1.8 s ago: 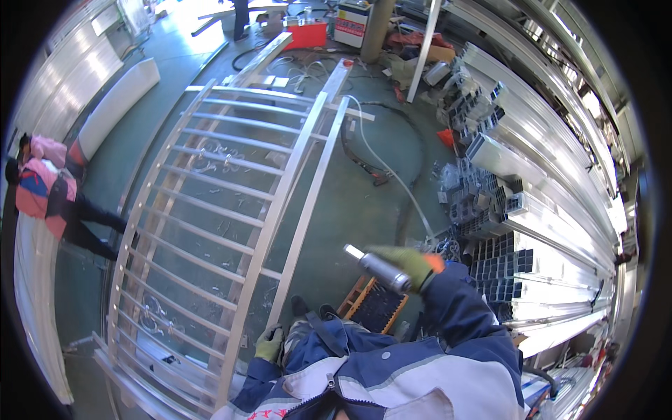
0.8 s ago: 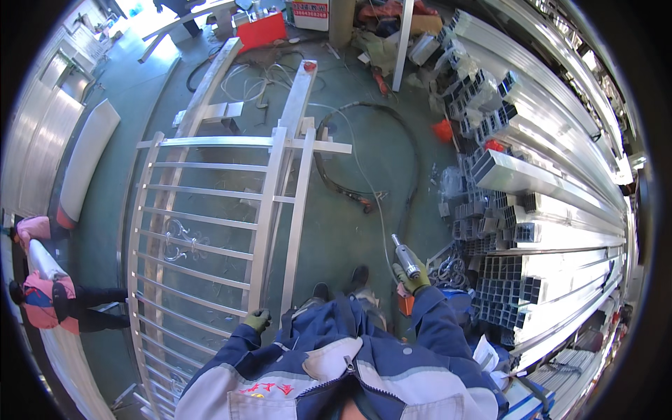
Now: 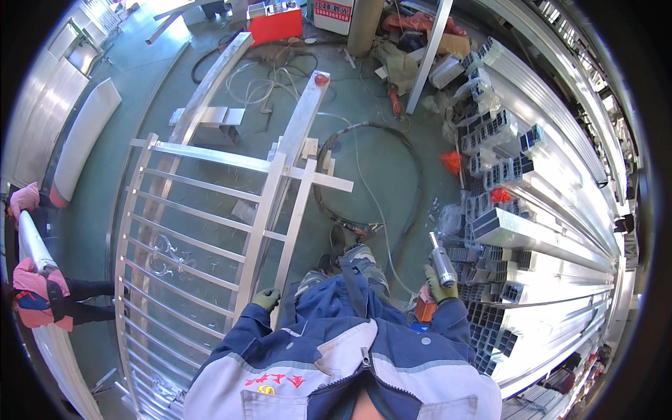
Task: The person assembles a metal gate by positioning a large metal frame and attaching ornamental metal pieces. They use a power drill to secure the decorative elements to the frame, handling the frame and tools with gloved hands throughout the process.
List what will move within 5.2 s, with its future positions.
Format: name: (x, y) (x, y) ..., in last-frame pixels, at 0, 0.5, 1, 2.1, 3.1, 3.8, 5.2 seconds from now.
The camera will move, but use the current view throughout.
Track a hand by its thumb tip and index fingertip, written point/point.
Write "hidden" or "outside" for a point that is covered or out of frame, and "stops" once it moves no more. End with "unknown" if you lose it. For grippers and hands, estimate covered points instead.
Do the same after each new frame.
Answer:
orange and silver pneumatic rivet gun: (439, 279) (443, 226) (419, 208) (374, 223) (365, 216) stops
left hand: (278, 288)/(280, 294) (282, 289)/(281, 289) (300, 291)/(303, 297) (375, 335)/(372, 338) (319, 328)/(323, 325) (309, 338)/(313, 334) (268, 388)/(272, 386)
right hand: (426, 270)/(436, 253) (432, 219)/(437, 198) (409, 208)/(417, 191) (378, 228)/(380, 220) (377, 245)/(375, 240) (323, 238)/(318, 238) (289, 307)/(294, 300)

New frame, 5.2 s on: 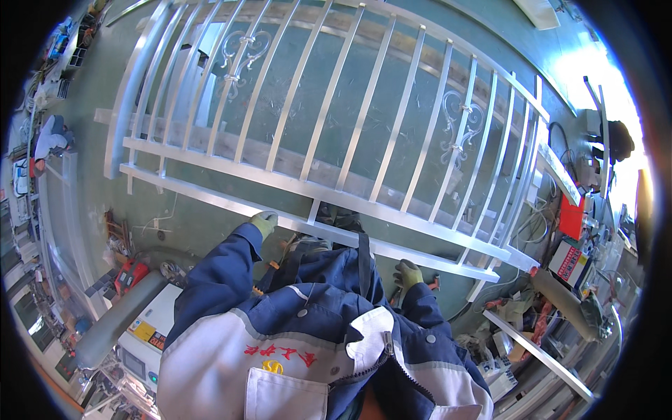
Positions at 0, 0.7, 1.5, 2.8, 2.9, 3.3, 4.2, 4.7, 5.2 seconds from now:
aluminium gate panel with bars and scroll ornaments: (336, 110) (343, 132) (352, 114) (352, 116) (351, 114) (342, 113) (380, 92) (433, 56) (449, 27)
left hand: (276, 215)/(278, 218) (296, 229)/(297, 232) (288, 219)/(287, 219) (323, 117)/(317, 123) (323, 115)/(318, 122) (327, 118)/(320, 122) (350, 112)/(344, 114) (389, 62)/(378, 75) (385, 31)/(379, 27)
right hand: (400, 263)/(399, 260) (404, 241)/(403, 237) (410, 195)/(410, 195) (415, 144)/(415, 152) (416, 145)/(417, 152) (420, 148)/(420, 155) (466, 175)/(459, 185) (540, 183)/(542, 172) (553, 152)/(552, 140)

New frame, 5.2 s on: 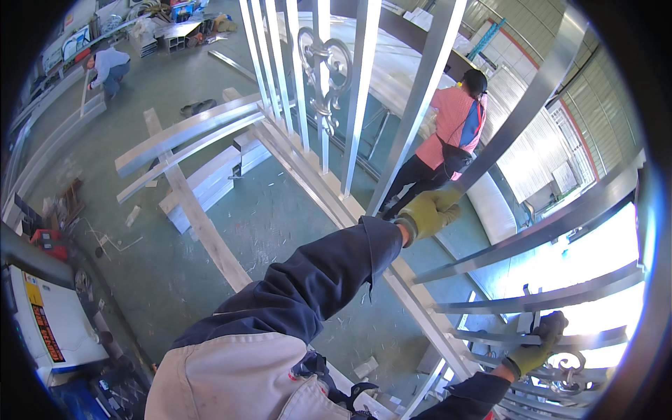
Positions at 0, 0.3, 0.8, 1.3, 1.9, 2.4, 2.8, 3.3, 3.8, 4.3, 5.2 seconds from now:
aluminium gate panel with bars and scroll ornaments: (472, 226) (453, 220) (455, 229) (450, 216) (447, 252) (404, 305) (360, 319) (343, 313) (338, 315) (345, 332) (371, 333)
left hand: (458, 211)/(451, 205) (428, 203)/(424, 196) (414, 203)/(423, 196) (414, 209)/(416, 202) (406, 242)/(402, 227) (339, 407)/(366, 314) (263, 396)/(300, 396) (258, 401)/(269, 400) outside (222, 419)/(220, 411) (272, 395)/(267, 390)
right hand: (552, 330)/(551, 321) (529, 320)/(525, 312) (532, 318)/(530, 316) (512, 303)/(506, 304) (486, 307)/(482, 309) (457, 336)/(455, 329) outside/(370, 407) outside outside outside outside

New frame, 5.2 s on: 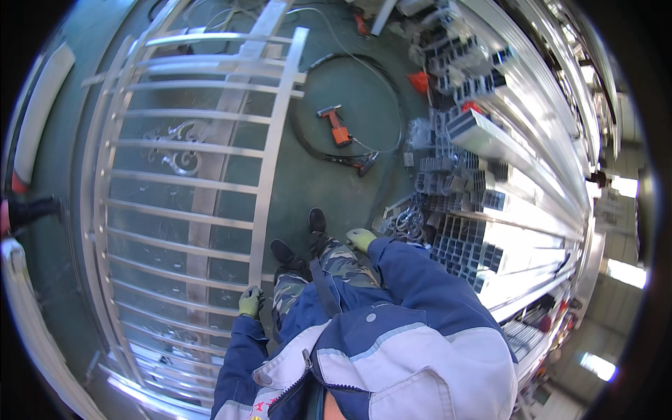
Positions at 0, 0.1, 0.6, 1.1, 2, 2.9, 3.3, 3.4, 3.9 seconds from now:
aluminium gate panel with bars and scroll ornaments: (178, 233) (182, 233) (169, 198) (159, 185) stops
bunch of shiny metal ornament clips: hidden hidden hidden hidden (408, 128) (409, 122) (410, 127) (411, 128) (386, 125)
left hand: (258, 286)/(259, 286) (253, 282)/(255, 284) (269, 228)/(270, 228) (327, 169)/(326, 170) (369, 182)/(367, 186) (373, 163)/(371, 167) (374, 163)/(372, 168) (375, 163)/(373, 167) (385, 118)/(369, 116)
right hand: (345, 235)/(345, 241) (359, 246)/(359, 251) (379, 226)/(376, 229) (405, 191)/(402, 193) (396, 142)/(397, 139) (404, 122)/(415, 125) (404, 127)/(411, 130) (407, 128)/(412, 131) (384, 124)/(388, 121)

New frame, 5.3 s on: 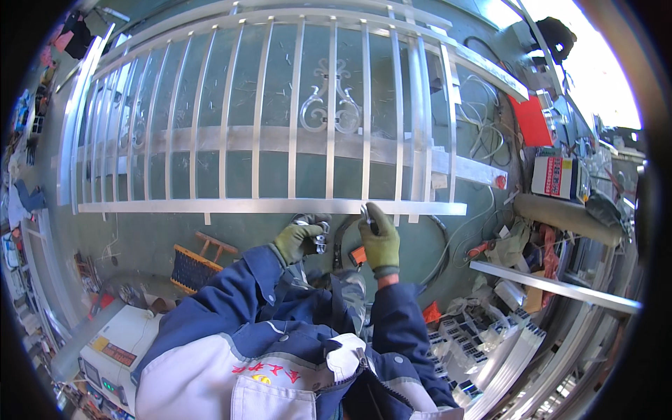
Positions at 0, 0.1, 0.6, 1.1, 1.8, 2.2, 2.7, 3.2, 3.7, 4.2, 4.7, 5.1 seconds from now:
bunch of shiny metal ornament clips: (315, 233) (302, 231) (286, 222) (308, 209) (308, 207) (309, 206) (309, 204) (311, 201) (317, 157) (323, 147) stops
small shiny curved metal clip: (366, 214) (360, 189) (330, 126) (329, 127) (329, 128) (332, 128) (332, 128) (335, 130) (328, 129) stops
left hand: (319, 230)/(326, 219) (305, 223)/(311, 212) (282, 215)/(283, 205) (304, 202)/(304, 198) (305, 201)/(305, 196) (306, 199)/(306, 194) (306, 197)/(306, 193) (308, 194)/(307, 191) (325, 154)/(320, 148) (334, 142)/(325, 137) stops
right hand: (362, 223)/(369, 206) (360, 197)/(364, 179) (337, 131)/(329, 124) (336, 133)/(326, 121) (336, 133)/(329, 128) (337, 133)/(334, 122) (336, 129)/(335, 127) (337, 133)/(342, 128) (336, 135)/(338, 129) stops

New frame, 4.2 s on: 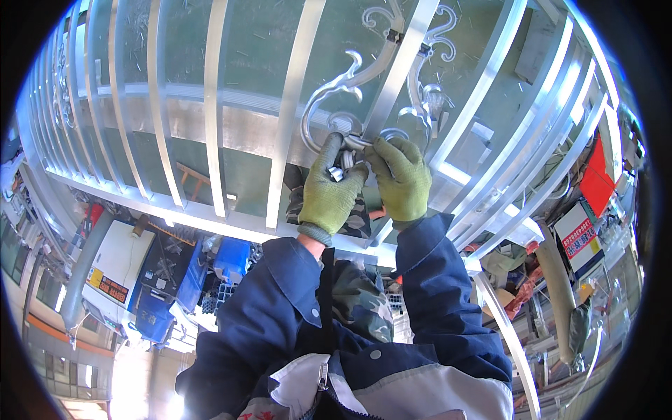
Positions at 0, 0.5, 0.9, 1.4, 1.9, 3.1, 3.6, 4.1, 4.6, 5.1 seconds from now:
bunch of shiny metal ornament clips: (342, 167) (339, 168) (343, 169) (351, 168) (356, 166) (327, 169) (322, 156) (352, 102) (341, 91) (353, 91)
small shiny curved metal clip: hidden hidden hidden hidden hidden (356, 172) (354, 155) (391, 98) (406, 46) (408, 46)
left hand: (365, 167)/(353, 139) (360, 175)/(349, 140) (362, 175)/(351, 137) (366, 175)/(354, 139) (369, 174)/(358, 138) (340, 170)/(351, 141) (346, 155)/(350, 126) (375, 89)/(365, 65) (363, 79)/(357, 63) (377, 87)/(368, 64)
right hand: (371, 158)/(378, 144) (371, 164)/(374, 150) (373, 163)/(379, 150) (378, 154)/(386, 143) (393, 146)/(408, 122) (366, 182)/(382, 150) (366, 168)/(366, 149) (393, 118)/(402, 93) (421, 58)/(415, 37) (425, 58)/(420, 40)

